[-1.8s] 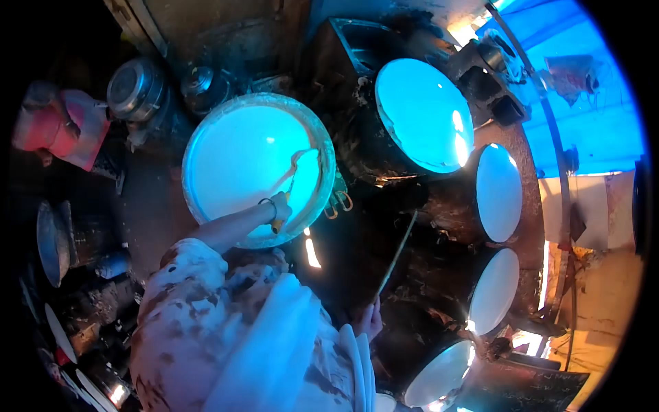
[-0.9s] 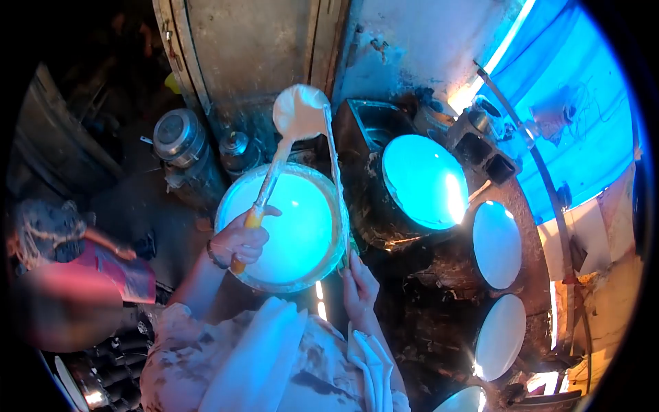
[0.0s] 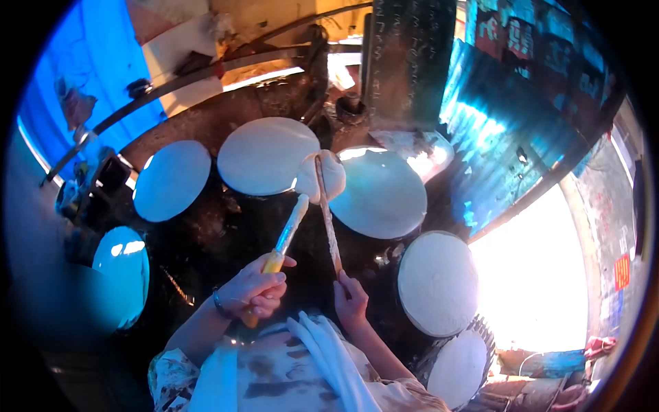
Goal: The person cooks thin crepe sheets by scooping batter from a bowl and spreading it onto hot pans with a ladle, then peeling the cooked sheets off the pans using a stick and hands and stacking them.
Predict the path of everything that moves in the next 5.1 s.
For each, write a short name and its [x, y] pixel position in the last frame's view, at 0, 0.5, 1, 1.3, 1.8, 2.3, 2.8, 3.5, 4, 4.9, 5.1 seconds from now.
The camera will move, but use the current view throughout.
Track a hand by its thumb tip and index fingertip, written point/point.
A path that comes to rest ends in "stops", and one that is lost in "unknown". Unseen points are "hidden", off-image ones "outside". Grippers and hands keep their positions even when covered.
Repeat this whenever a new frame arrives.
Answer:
metal ladle with yellow handle: [292, 221] [400, 196] [380, 170] [366, 161] [319, 172] [288, 175] [244, 152] [245, 154] [249, 152] [259, 167] [271, 170]
long flat wooden stick: [329, 227] [402, 220] [392, 204] [390, 198] [386, 186] [367, 184] [393, 179] [372, 178] [352, 185] [363, 209] [365, 176]
left hand: [287, 274]/[296, 263] [382, 217]/[387, 203] [360, 185]/[370, 175] [349, 179]/[353, 167] [311, 203]/[311, 187] [278, 221]/[273, 201] [249, 195]/[253, 181] [255, 194]/[253, 177] [255, 197]/[254, 182] [260, 207]/[262, 193] [273, 203]/[275, 190]
right hand: [335, 283]/[338, 273] [385, 245]/[385, 243] [383, 223]/[382, 220] [382, 221]/[381, 217] [374, 203]/[375, 203] [381, 201]/[381, 203] [388, 195]/[386, 195] [380, 199]/[378, 197] [388, 201]/[385, 200] [396, 212]/[391, 210] [378, 195]/[376, 193]

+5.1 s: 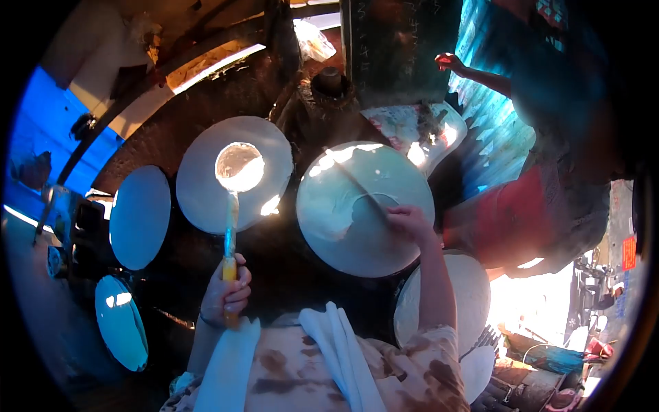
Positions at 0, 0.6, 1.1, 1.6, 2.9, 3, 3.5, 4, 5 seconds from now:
metal ladle with yellow handle: [232, 227] [216, 261] [174, 301] [188, 298] [233, 283] [237, 282] [231, 274] [236, 255] [287, 248]
long flat wooden stick: [369, 196] [336, 243] [321, 292] [345, 297] [362, 279] [356, 266] [368, 264] [381, 253] [329, 249]
left hand: [238, 278]/[240, 254] [217, 308]/[222, 290] [183, 332]/[188, 318] [194, 333]/[198, 316] [226, 317]/[238, 306] [228, 316]/[240, 305] [220, 315]/[234, 305] [230, 300]/[245, 282] [286, 269]/[293, 266]
right hand: [383, 225]/[382, 218] [342, 275]/[342, 262] [312, 295]/[308, 293] [323, 303]/[320, 301] [355, 273]/[355, 267] [358, 265]/[352, 264] [386, 269]/[379, 266] [375, 281]/[376, 269] [330, 278]/[331, 263]

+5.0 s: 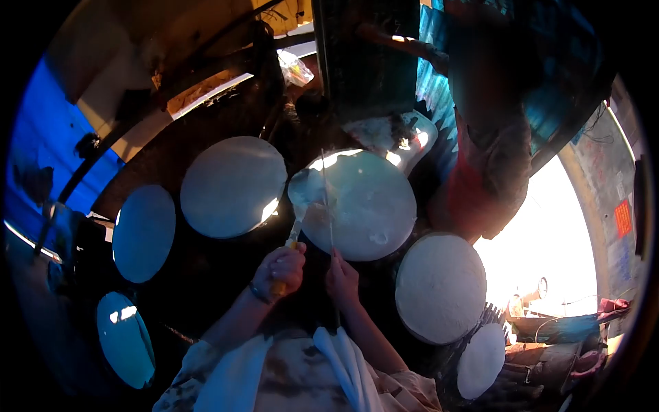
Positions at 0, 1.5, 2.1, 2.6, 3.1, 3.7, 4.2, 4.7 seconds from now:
metal ladle with yellow handle: [297, 227] [321, 270] [352, 263] [250, 267] [156, 344] outside outside outside
long flat wooden stick: [332, 235] [375, 303] [414, 282] [320, 271] [263, 249] [150, 319] [126, 303] [104, 291]
thin round white crepe sheet: [126, 339] [126, 339] [126, 339] [126, 339] [126, 339] [126, 339] [120, 349] [98, 338]
left hand: [297, 246]/[304, 240] [323, 307]/[328, 296] [338, 290]/[354, 284] [244, 298]/[256, 288] [171, 360]/[170, 349] outside outside outside
right hand: [336, 259]/[335, 248] [375, 315]/[377, 304] [405, 309]/[403, 295] [341, 296]/[339, 283] [272, 267]/[270, 258] [157, 336]/[162, 337] [129, 317]/[132, 316] [110, 333]/[114, 333]

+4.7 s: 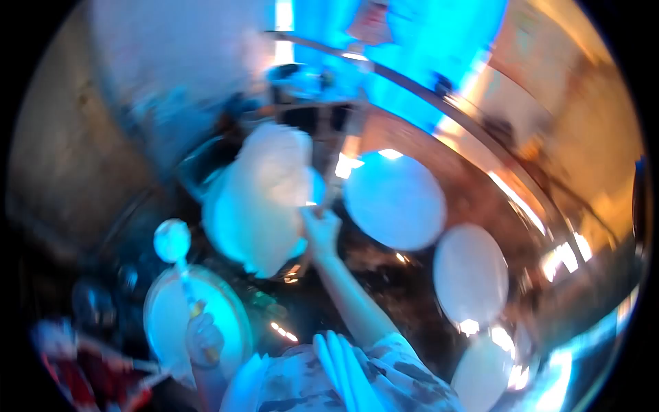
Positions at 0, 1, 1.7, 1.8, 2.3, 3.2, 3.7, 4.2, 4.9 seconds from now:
metal ladle with yellow handle: [186, 284] [469, 367] outside [481, 408] [462, 384] [221, 334] [233, 326] [193, 376] [214, 338]
long flat wooden stick: [332, 185] hidden outside outside outside [288, 331] [290, 315] [240, 331] [244, 341]
thin round white crepe sheet: [266, 199] outside outside outside outside outside hidden hidden hidden
left hand: [188, 321]/[192, 311] [443, 385]/[458, 386] outside [467, 410]/outside [434, 400]/[447, 400] [222, 360]/[236, 357] [235, 354]/[248, 345] [204, 374]/[210, 365] [229, 353]/[223, 349]
right hand: [276, 208]/[279, 214] outside outside outside outside [300, 373]/[300, 366] [314, 347]/[309, 346] [283, 338]/[277, 328] [256, 355]/[251, 347]

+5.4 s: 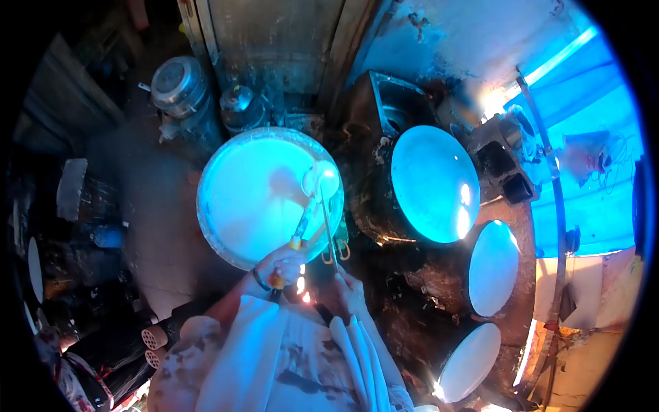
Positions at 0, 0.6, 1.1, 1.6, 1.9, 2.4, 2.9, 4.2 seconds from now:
metal ladle with yellow handle: [306, 216] [247, 190] [273, 194] [472, 216] [463, 211] [462, 177] [448, 151] [371, 130]
long flat wooden stick: [331, 239] [334, 178] [330, 209] [458, 239] [451, 245] [445, 233] [439, 215] [468, 184]
left hand: [297, 252]/[305, 243] [233, 228]/[250, 216] [252, 226]/[267, 221] [457, 240]/[459, 229] [448, 223]/[456, 209] [441, 183]/[450, 177] [424, 168]/[432, 157] [360, 187]/[366, 166]
right hand: [338, 274]/[334, 262] [339, 251]/[349, 229] [333, 257]/[340, 243] [436, 264]/[443, 259] [444, 250]/[445, 246] [452, 227]/[451, 224] [448, 211]/[448, 208] [460, 206]/[458, 203]

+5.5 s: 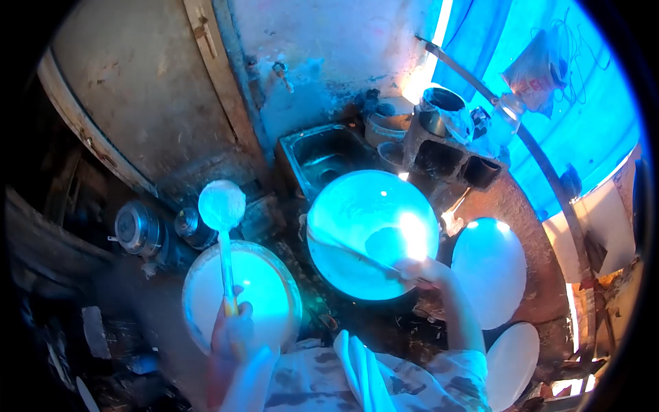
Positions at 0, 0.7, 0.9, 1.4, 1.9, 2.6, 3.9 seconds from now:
metal ladle with yellow handle: [227, 266] [257, 270] [240, 289] [195, 311] [205, 309] [230, 305] [254, 303]
long flat wooden stick: [366, 257] [395, 235] [356, 272] [311, 276] [331, 296] [345, 311] [410, 296]
left hand: [234, 312]/[240, 286] [261, 319]/[266, 293] [242, 330]/[249, 305] [202, 342]/[206, 322] [208, 340]/[215, 321] [227, 334]/[239, 316] [251, 336]/[262, 316]
right hand: [407, 270]/[400, 263] [420, 265]/[419, 266] [383, 295]/[379, 290] [300, 292]/[299, 287] [324, 307]/[321, 306] [353, 335]/[356, 326] [397, 294]/[395, 286]

